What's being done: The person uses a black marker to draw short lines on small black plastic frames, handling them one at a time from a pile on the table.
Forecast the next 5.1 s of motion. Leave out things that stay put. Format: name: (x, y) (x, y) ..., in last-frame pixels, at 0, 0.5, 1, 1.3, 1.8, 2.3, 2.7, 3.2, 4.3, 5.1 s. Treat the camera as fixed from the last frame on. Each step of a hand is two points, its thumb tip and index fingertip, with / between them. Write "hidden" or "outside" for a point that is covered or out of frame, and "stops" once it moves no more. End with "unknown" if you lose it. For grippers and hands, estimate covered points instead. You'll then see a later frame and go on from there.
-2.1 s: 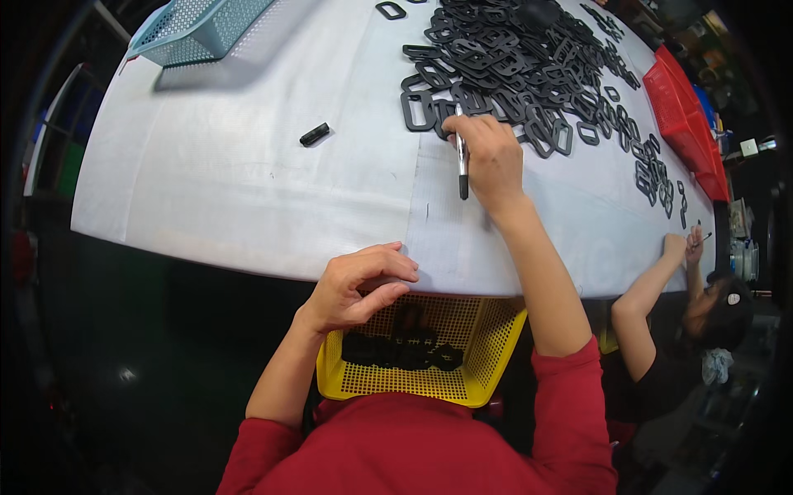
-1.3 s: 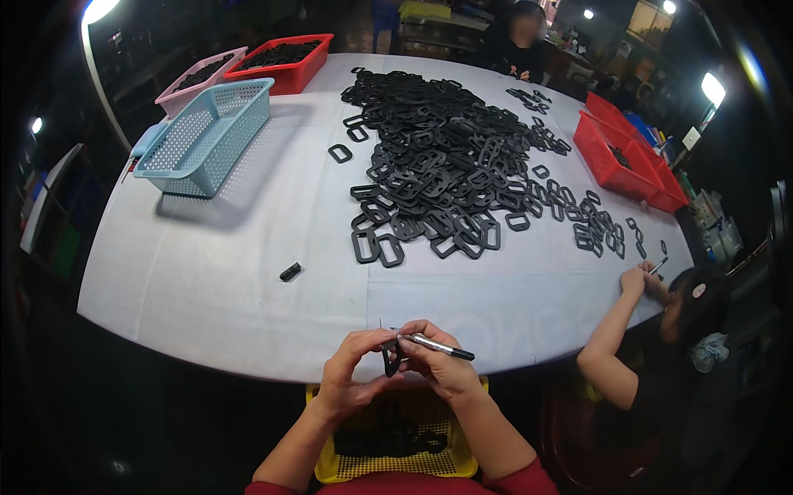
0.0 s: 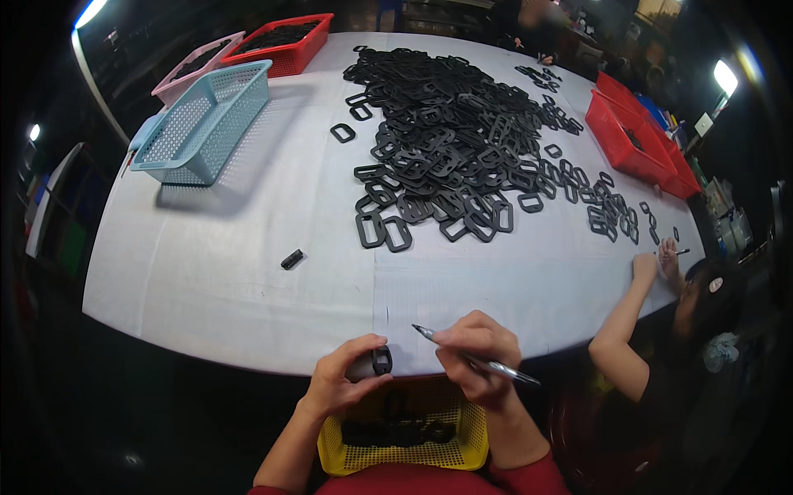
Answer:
black and silver marker: (477, 358) outside (514, 426) (443, 350) (437, 346) (435, 346) (443, 344) (450, 335) (437, 351) (444, 355)
black plastic frame: (382, 360) (407, 357) (371, 358) (377, 356) (377, 361) (377, 362) (375, 361) (400, 355) (377, 362) (387, 362)
left hand: (387, 378)/(381, 341) (410, 373)/(407, 338) (380, 374)/(367, 338) (382, 374)/(366, 336) (387, 380)/(365, 340) (388, 381)/(368, 341) (378, 383)/(365, 336) (398, 395)/(368, 308) (384, 381)/(367, 342) (391, 377)/(382, 341)
right hand: (437, 347)/(437, 338) outside (473, 444)/(502, 426) (410, 338)/(423, 346) (405, 334)/(420, 349) (404, 335)/(418, 350) (415, 332)/(424, 341) (421, 333)/(417, 310) (405, 339)/(419, 353) (414, 347)/(422, 341)

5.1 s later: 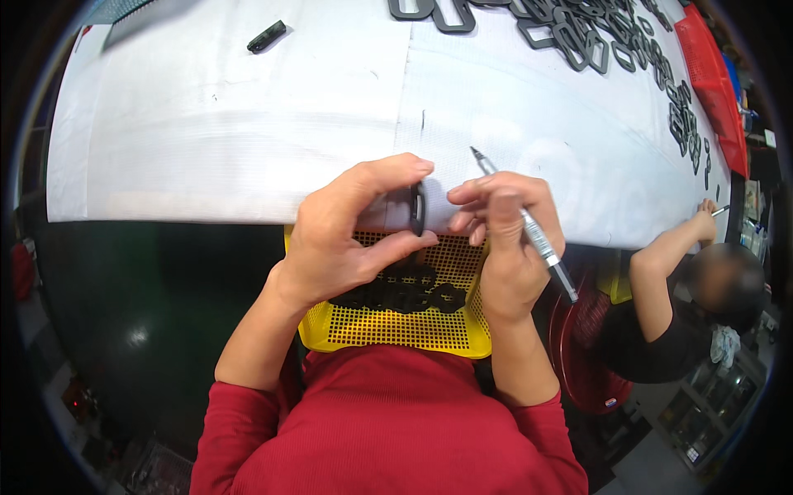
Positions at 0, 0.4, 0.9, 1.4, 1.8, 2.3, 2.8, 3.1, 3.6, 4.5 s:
black and silver marker: (525, 223) (526, 208) (513, 208) (494, 207) (493, 209) (527, 201) (498, 192) (518, 196) (495, 202) (498, 209)
black plastic frame: (418, 208) (438, 206) (398, 215) (399, 223) (399, 225) (395, 213) (414, 216) (388, 211) (395, 216) (397, 220)
left hand: (416, 233)/(419, 172) (460, 256)/(453, 159) (412, 242)/(411, 177) (412, 246)/(411, 182) (415, 248)/(412, 184) (410, 259)/(398, 153) (424, 279)/(397, 153) (410, 252)/(375, 160) (407, 253)/(398, 179) (410, 258)/(403, 179)
right hand: (480, 196)/(489, 186) (473, 201)/(489, 181) (462, 179)/(477, 204) (443, 180)/(463, 212) (444, 182)/(463, 212) (486, 190)/(494, 184) (454, 184)/(444, 142) (481, 165)/(480, 131) (446, 173)/(464, 208) (449, 179)/(467, 208)

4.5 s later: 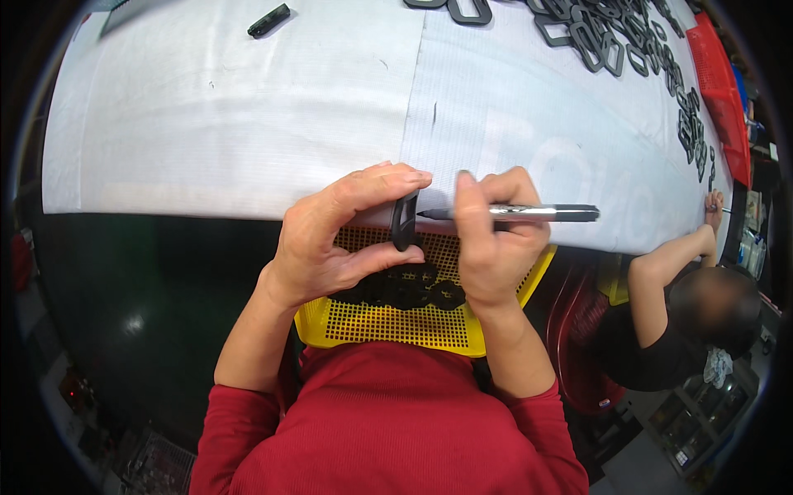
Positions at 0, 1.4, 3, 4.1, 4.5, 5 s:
black and silver marker: (509, 213) (474, 65) hidden (550, 199) (528, 196) (513, 202)
black plastic frame: (425, 1) (403, 69) (418, 199) (446, 208) (417, 198) (410, 198)
left hand: (415, 259)/(413, 178) (366, 165)/(339, 91) (427, 242)/(405, 159) (423, 298)/(433, 134) (430, 239)/(407, 140) (415, 231)/(400, 160)
right hand: (460, 179)/(477, 210) (412, 73)/(428, 47) unknown

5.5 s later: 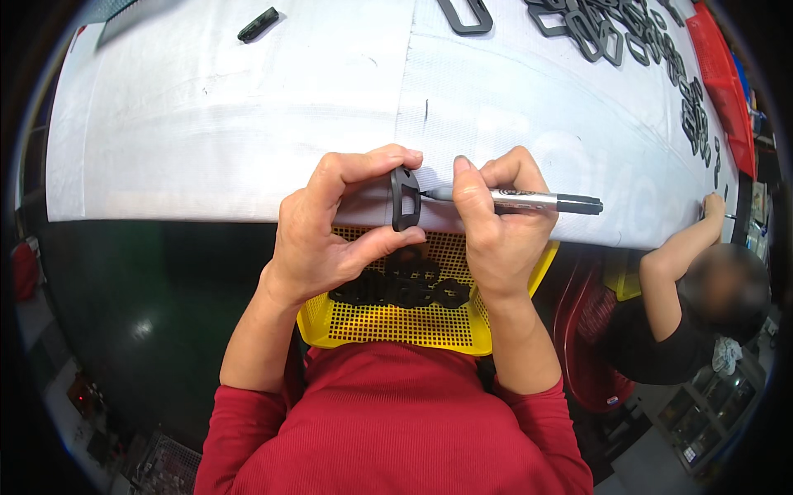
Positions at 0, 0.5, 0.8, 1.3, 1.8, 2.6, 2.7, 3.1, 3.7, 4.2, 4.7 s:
black and silver marker: (513, 199) (537, 206) (556, 211) (536, 195) (505, 205) (543, 206) (531, 217) (535, 188) (518, 204) (510, 204) (502, 204)
black plastic frame: (405, 198) (410, 202) (445, 191) (397, 196) (402, 208) (407, 201) (412, 210) (448, 198) (397, 201) stops
left hand: (412, 235)/(395, 161) (416, 232)/(419, 161) (450, 232)/(453, 142) (408, 228)/(399, 156) (412, 231)/(406, 171) (403, 247)/(412, 157) (406, 265)/(415, 151) (440, 272)/(423, 115) (413, 237)/(403, 159) stops
right hand: (458, 165)/(481, 196) (482, 173)/(495, 172) (486, 189)/(509, 176) (490, 165)/(492, 179) (448, 176)/(469, 206) (495, 183)/(500, 178) (466, 212)/(475, 182) (486, 180)/(487, 141) (469, 167)/(486, 202) unknown

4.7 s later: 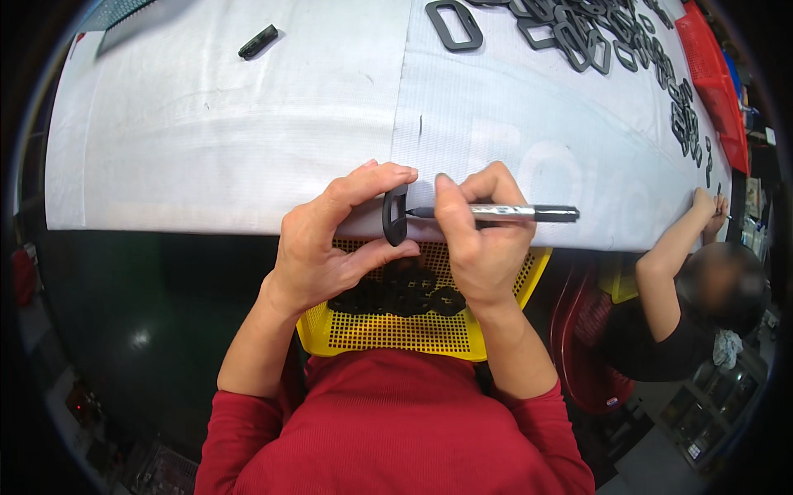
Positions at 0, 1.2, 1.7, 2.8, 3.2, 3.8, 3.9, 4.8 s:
black and silver marker: (493, 213) (506, 141) (551, 199) (500, 198) (514, 200) (514, 192) (504, 192) (497, 204)
black plastic frame: (454, 26) (394, 166) (397, 209) (397, 207) (396, 208) (419, 197) (411, 203) (396, 210)
left hand: (412, 247)/(401, 173) (392, 227)/(348, 106) (408, 244)/(394, 163) (403, 241)/(387, 172) (398, 241)/(388, 168) (433, 265)/(410, 130) (429, 256)/(406, 140) (412, 251)/(396, 166)
right hand: (445, 180)/(465, 208) (428, 160)/(453, 117) (513, 160)/(493, 148) (444, 168)/(469, 206) (467, 165)/(476, 193) (463, 178)/(447, 136) (456, 161)/(433, 134) (444, 174)/(467, 205)

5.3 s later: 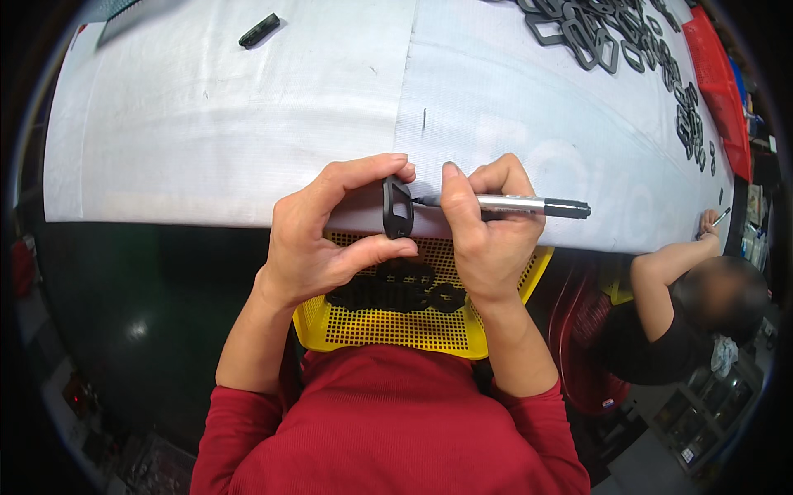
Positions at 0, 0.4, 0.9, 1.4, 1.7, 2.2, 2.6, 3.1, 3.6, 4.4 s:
black and silver marker: (502, 204) (526, 230) (523, 208) (500, 213) (494, 213) (493, 212) (539, 220) (536, 196) (527, 203) (500, 217)
black plastic frame: (398, 208) (422, 213) (403, 205) (394, 213) (395, 219) (398, 215) (400, 211) (442, 203) (393, 199) (402, 222)
left hand: (415, 249)/(401, 161) (427, 240)/(452, 173) (432, 263)/(400, 146) (415, 252)/(401, 177) (415, 256)/(404, 180) unknown
right hand: (449, 172)/(473, 204) (456, 202)/(483, 182) (477, 181)/(472, 156) (451, 177)/(471, 208) (443, 180)/(465, 209) (441, 180)/(463, 210) (487, 209)/(492, 188) (482, 190)/(484, 136) (492, 171)/(485, 156) (444, 185)/(468, 215)

